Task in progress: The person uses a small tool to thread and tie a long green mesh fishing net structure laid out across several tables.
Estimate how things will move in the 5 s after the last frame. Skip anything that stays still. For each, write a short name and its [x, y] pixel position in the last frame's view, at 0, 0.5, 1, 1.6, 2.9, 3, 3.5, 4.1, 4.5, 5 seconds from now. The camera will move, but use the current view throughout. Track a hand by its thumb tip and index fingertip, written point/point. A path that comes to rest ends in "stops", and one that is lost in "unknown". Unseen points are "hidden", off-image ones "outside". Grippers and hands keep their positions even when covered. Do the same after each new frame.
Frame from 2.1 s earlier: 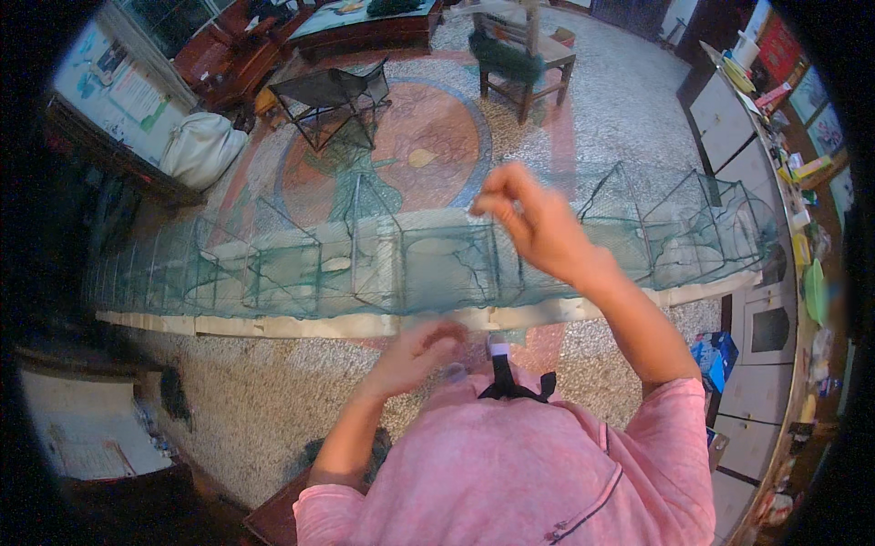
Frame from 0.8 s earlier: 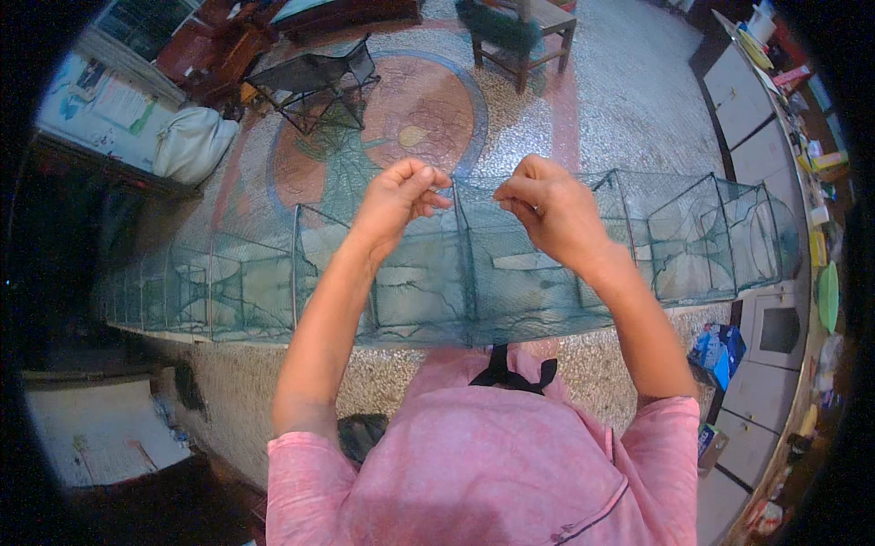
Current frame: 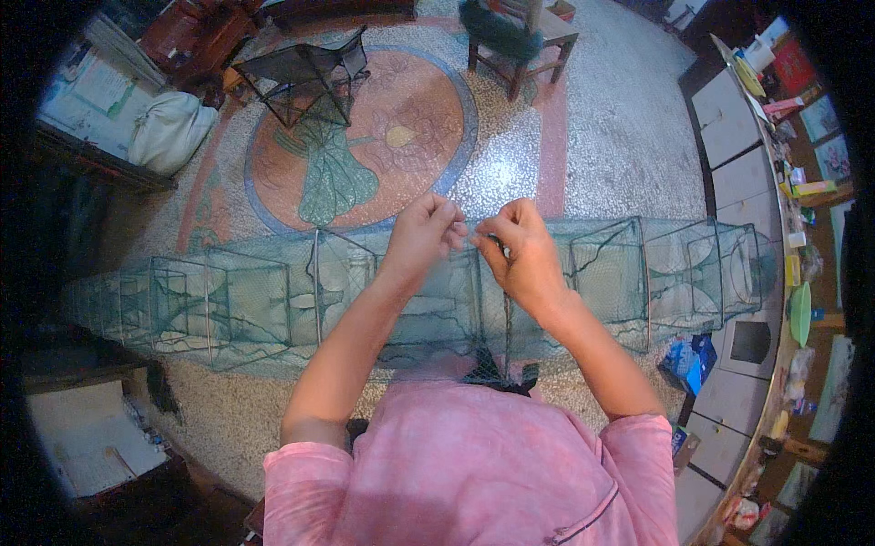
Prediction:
thin dark netting needle: [488, 238] [662, 117] [679, 191] [548, 238] [491, 214] [454, 174] [793, 85] [542, 247] [502, 229] [498, 234]
left hand: [452, 200]/[459, 213] [507, 251]/[508, 235] [476, 186]/[482, 199] [485, 192]/[481, 209] [460, 185]/[462, 196] [458, 192]/[458, 203] [505, 235]/[504, 235] [468, 186]/[468, 194] [479, 208]/[479, 219] [440, 181]/[446, 185]
right hand: [486, 241]/[490, 233] [687, 36]/[667, 43] [672, 171]/[667, 177] [553, 241]/[545, 236] [482, 214]/[484, 205] [435, 170]/[444, 166] unknown

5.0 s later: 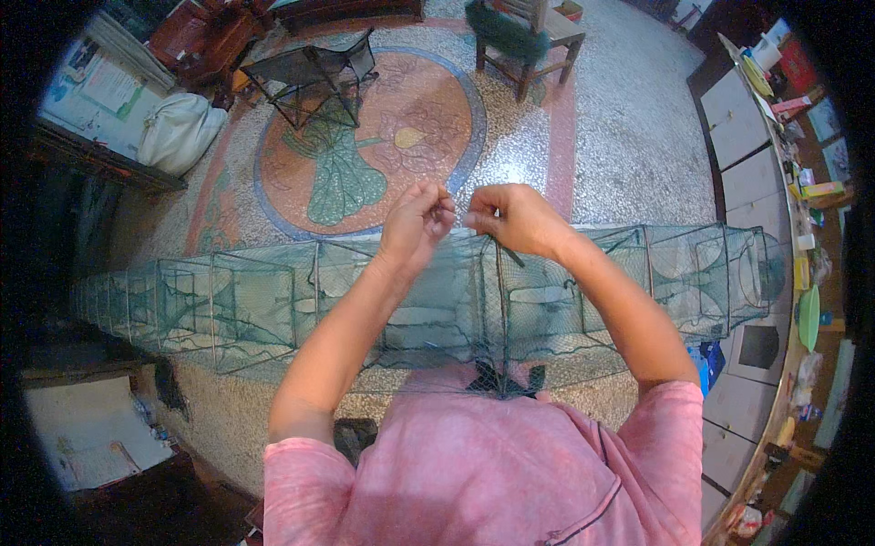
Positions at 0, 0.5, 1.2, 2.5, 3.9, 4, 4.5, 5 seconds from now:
thin dark netting needle: [498, 240] [515, 220] [539, 192] hidden [528, 240] [521, 238] [476, 211] [654, 37]
left hand: [439, 187]/[445, 190] [482, 221]/[497, 198] [470, 252]/[478, 247] [472, 251]/[479, 234] [473, 198]/[475, 208] [478, 206]/[479, 217] [455, 188]/[462, 197] [493, 230]/[500, 226]

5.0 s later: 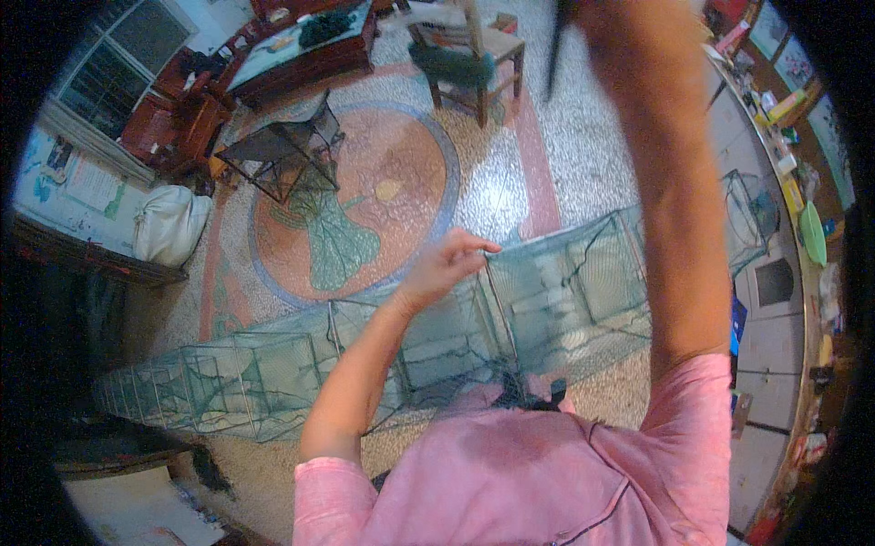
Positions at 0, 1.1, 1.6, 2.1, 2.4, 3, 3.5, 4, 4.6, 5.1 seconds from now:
thin dark netting needle: [556, 48] [507, 256] [491, 242] [635, 129] [552, 236] [521, 257] [507, 233] [643, 160] [546, 262] [527, 252]
left hand: [483, 254]/[488, 249] [477, 227]/[480, 233] [466, 209]/[471, 213] [503, 254]/[508, 251] [492, 214]/[494, 223] [491, 216]/[494, 222] [494, 212]/[497, 216] [515, 250]/[521, 245] [503, 208]/[506, 217] [509, 218]/[510, 226]
right hand: outside [507, 261]/[515, 260] [487, 241]/[495, 237] [673, 50]/[649, 51] [552, 239]/[553, 238] [519, 258]/[529, 262] [512, 237]/[519, 236] [692, 90]/[666, 84] [542, 264]/[547, 265] [528, 252]/[537, 257]

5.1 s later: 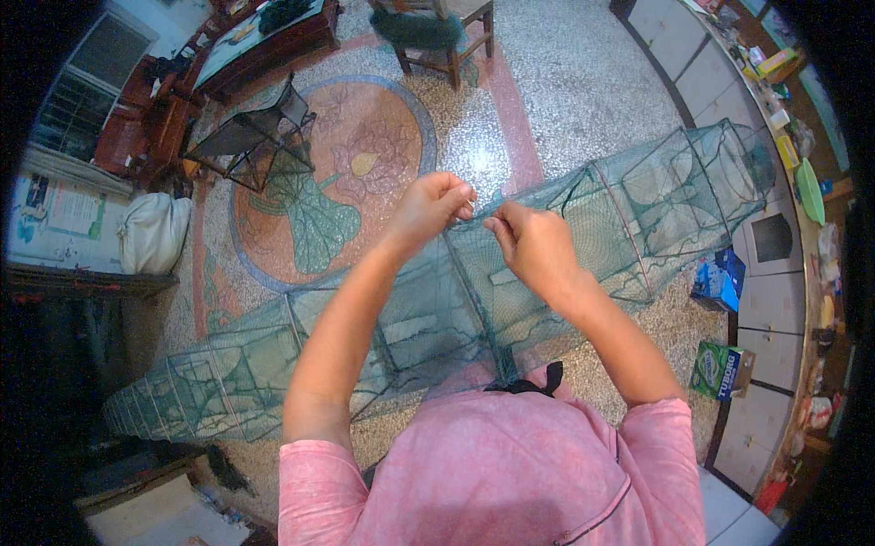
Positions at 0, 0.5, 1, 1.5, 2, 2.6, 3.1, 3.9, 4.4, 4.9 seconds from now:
thin dark netting needle: [491, 222] [490, 157] [540, 173] [518, 225] [501, 222] [598, 134] [536, 226] [513, 210] [565, 129] [651, 154]
left hand: [468, 186]/[471, 195] [461, 180]/[467, 178] [482, 180]/[482, 184] [477, 174]/[480, 182] [483, 174]/[482, 182] [507, 195]/[507, 194] [495, 169]/[495, 178] [496, 178]/[495, 187] [492, 166]/[496, 169] [528, 188]/[519, 192]
right hand: [492, 222]/[504, 226] [502, 123]/[502, 126] [545, 175]/[541, 179] [512, 225]/[525, 226] [499, 207]/[509, 209] [636, 72]/[614, 77] [534, 226]/[538, 227] [517, 210]/[527, 218] [565, 100]/[556, 106] [645, 144]/[646, 150]

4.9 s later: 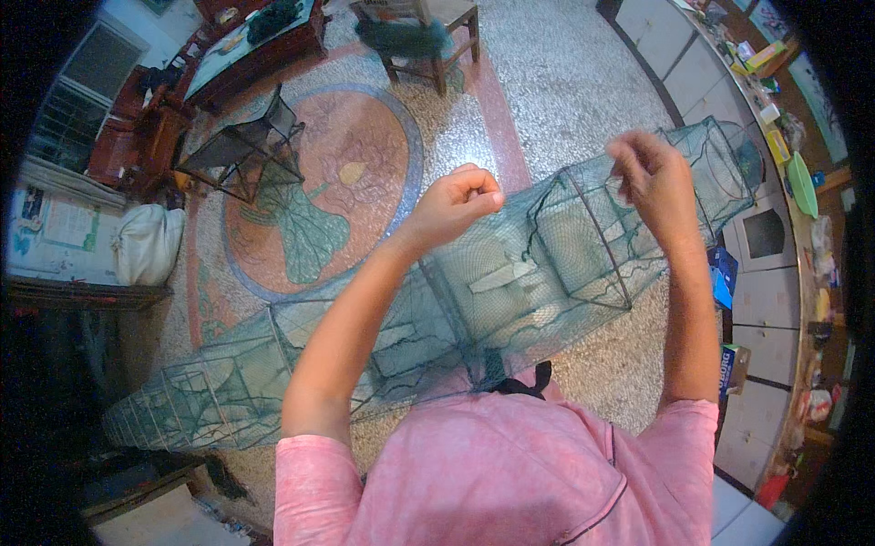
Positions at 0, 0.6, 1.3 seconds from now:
thin dark netting needle: [622, 160] [521, 223] [479, 177]
left hand: [497, 201]/[490, 204] [470, 173]/[472, 181] [464, 168]/[471, 168]
right hand: [616, 150]/[618, 156] [523, 229]/[519, 221] [473, 188]/[475, 175]

